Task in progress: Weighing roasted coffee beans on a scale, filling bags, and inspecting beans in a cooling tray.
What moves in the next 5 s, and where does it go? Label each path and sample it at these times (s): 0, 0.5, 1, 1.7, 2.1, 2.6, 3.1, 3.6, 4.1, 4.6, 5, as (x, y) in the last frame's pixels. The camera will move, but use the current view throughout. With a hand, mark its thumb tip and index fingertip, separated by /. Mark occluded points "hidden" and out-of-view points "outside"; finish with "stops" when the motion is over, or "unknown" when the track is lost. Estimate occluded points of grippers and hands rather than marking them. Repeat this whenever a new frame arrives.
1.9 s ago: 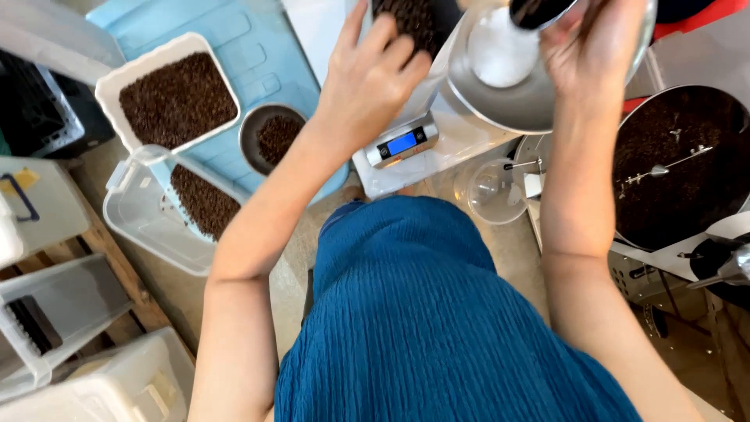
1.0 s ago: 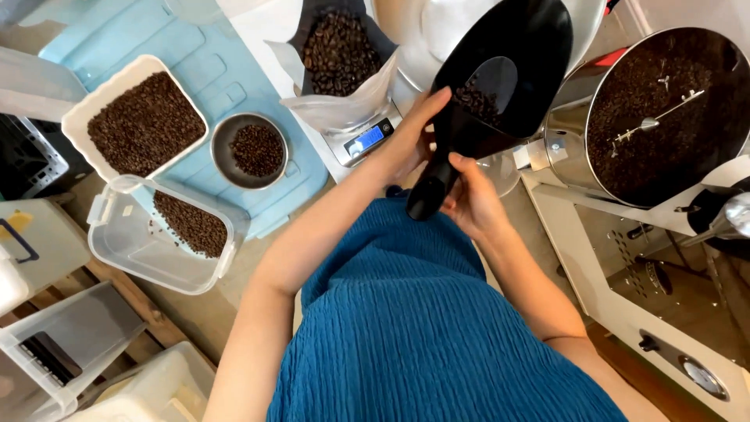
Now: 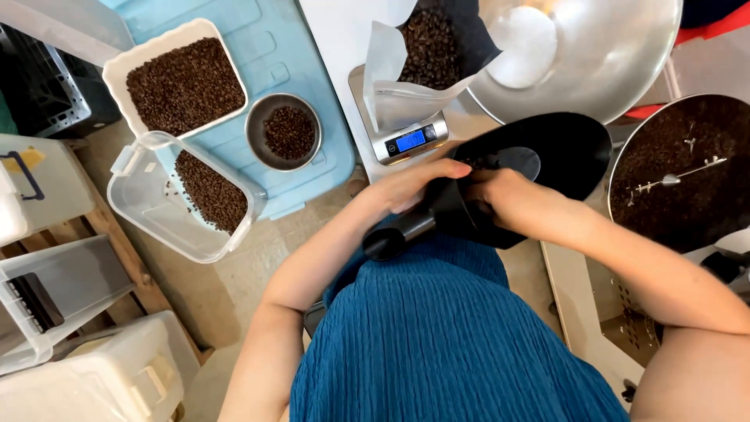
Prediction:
black plastic scoop: (516, 170) (471, 165) (479, 164) (521, 208) (514, 187) (458, 194) (414, 215) (428, 208) (440, 168) (449, 166) (423, 197)
left hand: (470, 166)/(477, 136) (426, 142)/(448, 113) (432, 155)/(450, 119) (492, 206)/(503, 177) (467, 185)/(485, 154) (430, 181)/(442, 145) (380, 215)/(381, 182) (385, 205)/(398, 172) (400, 152)/(426, 147) (396, 157)/(424, 131) (390, 188)/(403, 157)
right hand: (477, 209)/(466, 203) (486, 134)/(467, 135) (470, 38)/(445, 20) (486, 242)/(474, 225) (489, 226)/(472, 217) (459, 180)/(446, 174) (402, 224)/(391, 226) (421, 263)/(398, 257) (454, 191)/(442, 192) (445, 57)/(419, 39) (425, 213)/(422, 212)

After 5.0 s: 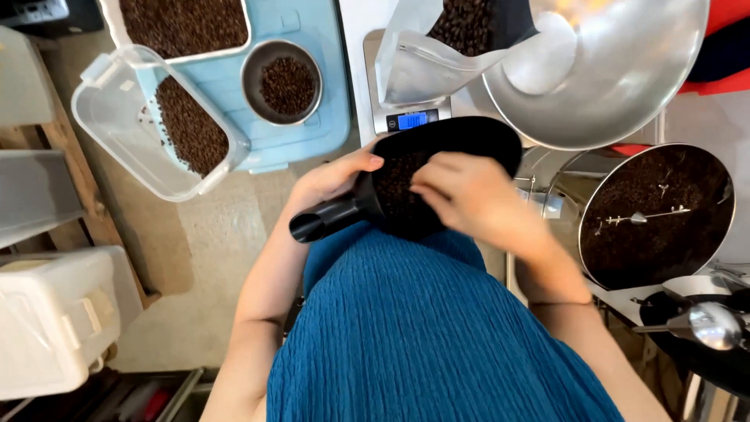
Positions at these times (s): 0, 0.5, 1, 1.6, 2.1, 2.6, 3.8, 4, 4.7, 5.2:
black plastic scoop: (416, 176) (326, 187) (124, 211) outside outside outside (231, 154) (265, 110) (275, 96) (284, 100)
left hand: (386, 159)/(405, 132) (279, 215)/(304, 206) (108, 241)/(130, 231) (55, 286)/(73, 276) outside outside (177, 214)/(177, 221) (196, 197)/(196, 203) (237, 143)/(239, 144) (390, 176)/(394, 178)
right hand: (419, 189)/(415, 187) (332, 211)/(330, 214) (159, 265)/(215, 249) (49, 251)/(70, 247) outside outside (237, 204)/(244, 208) (269, 158)/(273, 164) (274, 138)/(295, 143) (437, 170)/(444, 164)

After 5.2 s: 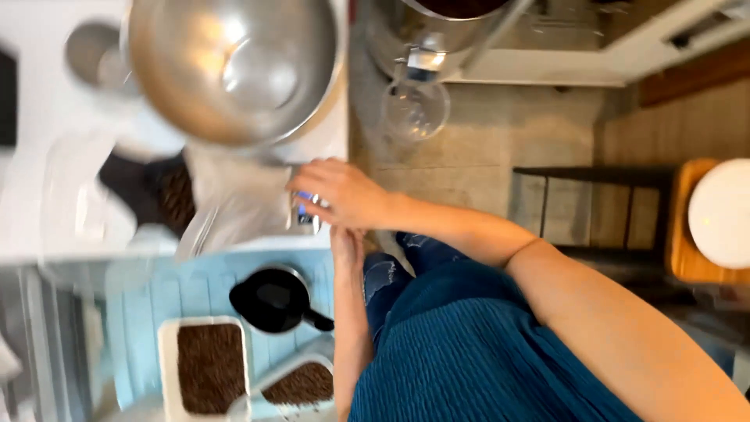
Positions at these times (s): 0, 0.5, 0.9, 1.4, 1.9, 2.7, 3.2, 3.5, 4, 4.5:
white coffee bag: (211, 199) (211, 199) (211, 199) (174, 222) (181, 128) (135, 80) (118, 80) (115, 104) (185, 359) (207, 314)
left hand: (346, 212)/(349, 209) (375, 186)/(383, 187) (313, 218)/(313, 210) (288, 213)/(285, 211) (218, 243)/(210, 228) (118, 114)/(83, 128) (100, 118)/outside (93, 188)/(21, 202) (242, 411)/(232, 399) (262, 340)/(284, 338)
right hand: (294, 199)/(292, 191) (324, 188)/(323, 180) (246, 198)/(162, 163) (139, 210)/(181, 212) (182, 21)/(200, 29) (254, 36)/(276, 64) (248, 55)/(289, 72) (232, 31)/(254, 47) (198, 128)/(204, 133) (264, 153)/(262, 149)

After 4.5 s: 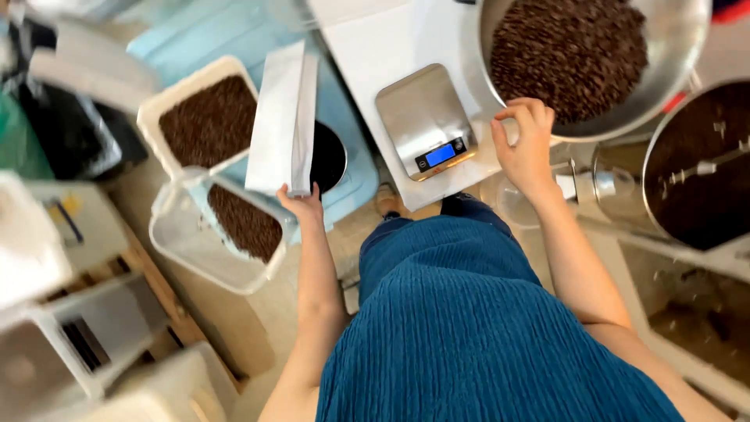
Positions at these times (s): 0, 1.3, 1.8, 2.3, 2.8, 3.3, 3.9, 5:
left hand: (280, 180)/(282, 193) (591, 293)/(587, 296) (661, 318)/(659, 309) outside (727, 375)/(724, 369) (715, 379)/(715, 378) (643, 328)/(645, 328) (476, 208)/(479, 209)
right hand: (493, 120)/(498, 118) (655, 350)/(670, 352) outside outside outside outside (617, 324)/(621, 319) (617, 169)/(635, 179)

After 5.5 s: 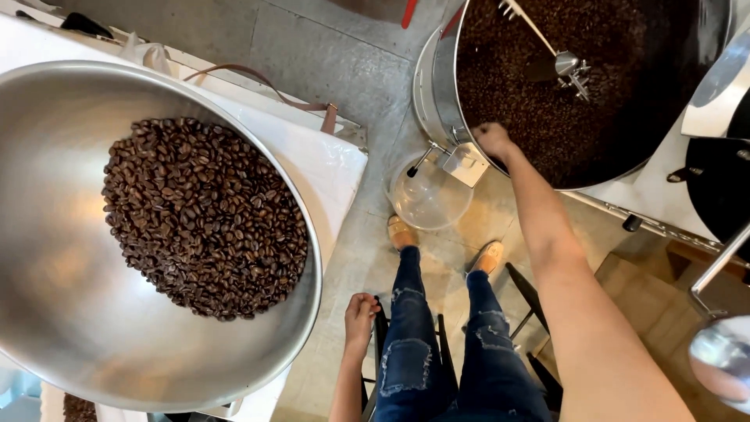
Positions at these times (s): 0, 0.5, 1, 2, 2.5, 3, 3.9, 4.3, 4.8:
large stainless steel bowl: (146, 234) (146, 234) (146, 234) (206, 245) (202, 287) (173, 303) (162, 340) stops
left hand: (368, 302)/(372, 300) (384, 298)/(389, 297) (411, 319)/(418, 316) (184, 413)/(129, 393) outside/(112, 418) outside/(108, 421) outside outside (223, 375)/(214, 360)
right hand: (471, 129)/(472, 133) (510, 122)/(506, 115) (474, 174)/(488, 159) (280, 333)/(258, 323) (189, 283)/(177, 276) (172, 278)/(176, 279) (143, 408)/(128, 416) outside outside

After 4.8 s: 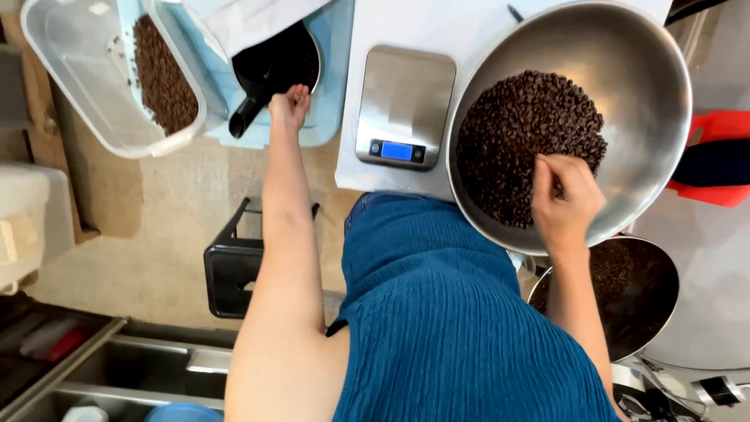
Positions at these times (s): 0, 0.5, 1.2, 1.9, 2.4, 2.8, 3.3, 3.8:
left hand: (287, 95)/(298, 80) (286, 77)/(290, 70) (549, 102)/(506, 90) (580, 108)/(540, 104) (586, 76)/(540, 79) (543, 105)/(541, 85) (495, 128)/(513, 121) (492, 148)/(500, 145)
right hand: (542, 159)/(538, 160) (591, 188)/(590, 187) (572, 166)/(547, 152) (563, 137)/(534, 133) (579, 128)/(556, 125) (602, 159)/(604, 145) (571, 182)/(570, 176) (559, 140)/(554, 130)

